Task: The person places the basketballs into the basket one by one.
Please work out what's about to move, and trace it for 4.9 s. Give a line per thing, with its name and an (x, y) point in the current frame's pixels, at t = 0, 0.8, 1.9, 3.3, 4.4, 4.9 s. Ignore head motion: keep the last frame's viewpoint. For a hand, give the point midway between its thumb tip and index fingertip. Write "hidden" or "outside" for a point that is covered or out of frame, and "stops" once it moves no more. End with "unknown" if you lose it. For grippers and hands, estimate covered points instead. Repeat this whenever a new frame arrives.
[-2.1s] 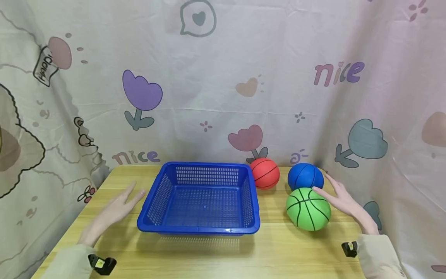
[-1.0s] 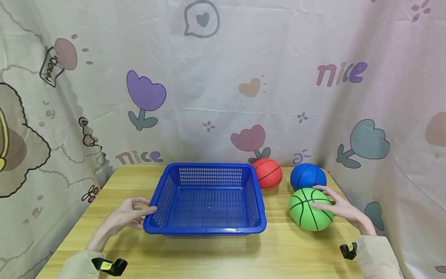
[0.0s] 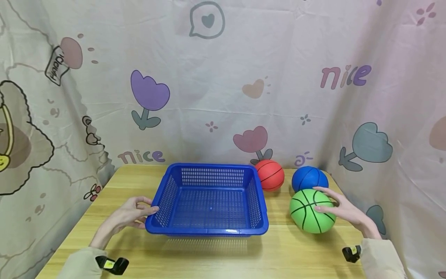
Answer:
green basketball: (313, 211) (307, 204) (262, 178) (210, 176) (193, 183) (189, 185)
right hand: (315, 198) (310, 192) (265, 168) (209, 165) (192, 174) (188, 176)

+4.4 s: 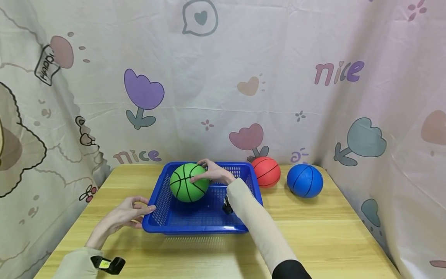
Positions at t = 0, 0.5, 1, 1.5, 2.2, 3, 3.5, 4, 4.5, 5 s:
right hand: (188, 173) (184, 175) (184, 176) (184, 176) (185, 177) (193, 170) (218, 161) (282, 155) (307, 164) (307, 170)

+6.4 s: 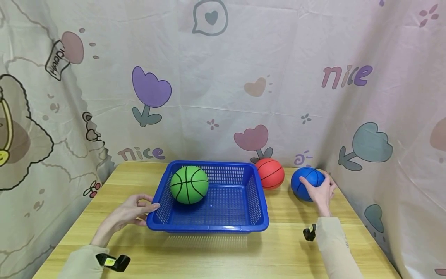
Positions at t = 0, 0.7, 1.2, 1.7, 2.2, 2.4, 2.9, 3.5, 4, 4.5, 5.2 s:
blue basketball: (309, 184) (312, 183) (312, 176) (306, 168) (290, 165) (279, 166) (254, 176) (233, 192) (225, 200) (221, 204) (217, 206)
right hand: (311, 175) (315, 175) (317, 169) (312, 161) (294, 159) (283, 161) (256, 170) (233, 184) (225, 191) (220, 193) (216, 196)

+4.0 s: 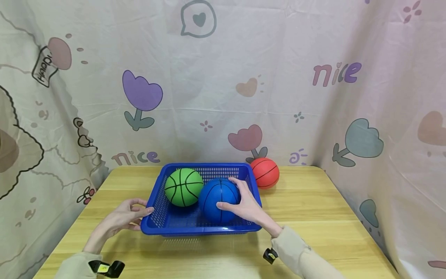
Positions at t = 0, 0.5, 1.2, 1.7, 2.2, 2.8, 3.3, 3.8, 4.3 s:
blue basketball: (220, 201) (215, 205) (212, 207) stops
right hand: (219, 192) (215, 195) (211, 197) (213, 203) (214, 203) (213, 204) (214, 204) (220, 194) (259, 169)

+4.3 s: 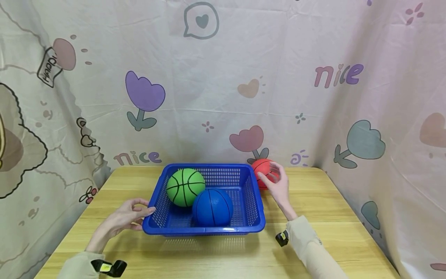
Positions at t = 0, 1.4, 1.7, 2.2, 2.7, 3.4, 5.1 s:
red basketball: (265, 174) (266, 174) (266, 174) (268, 176) (271, 170) (265, 159) (236, 176)
right hand: (261, 169) (265, 164) (265, 165) (268, 168) (274, 164) (269, 153) (234, 170)

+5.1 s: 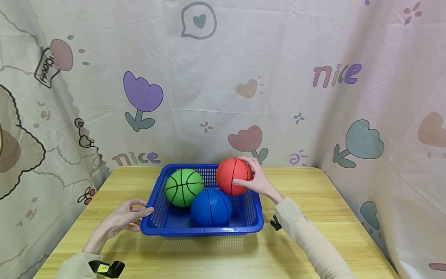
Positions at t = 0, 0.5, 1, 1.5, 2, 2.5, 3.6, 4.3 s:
red basketball: (234, 176) (234, 177) (233, 178) (233, 179) (233, 180) (232, 182) stops

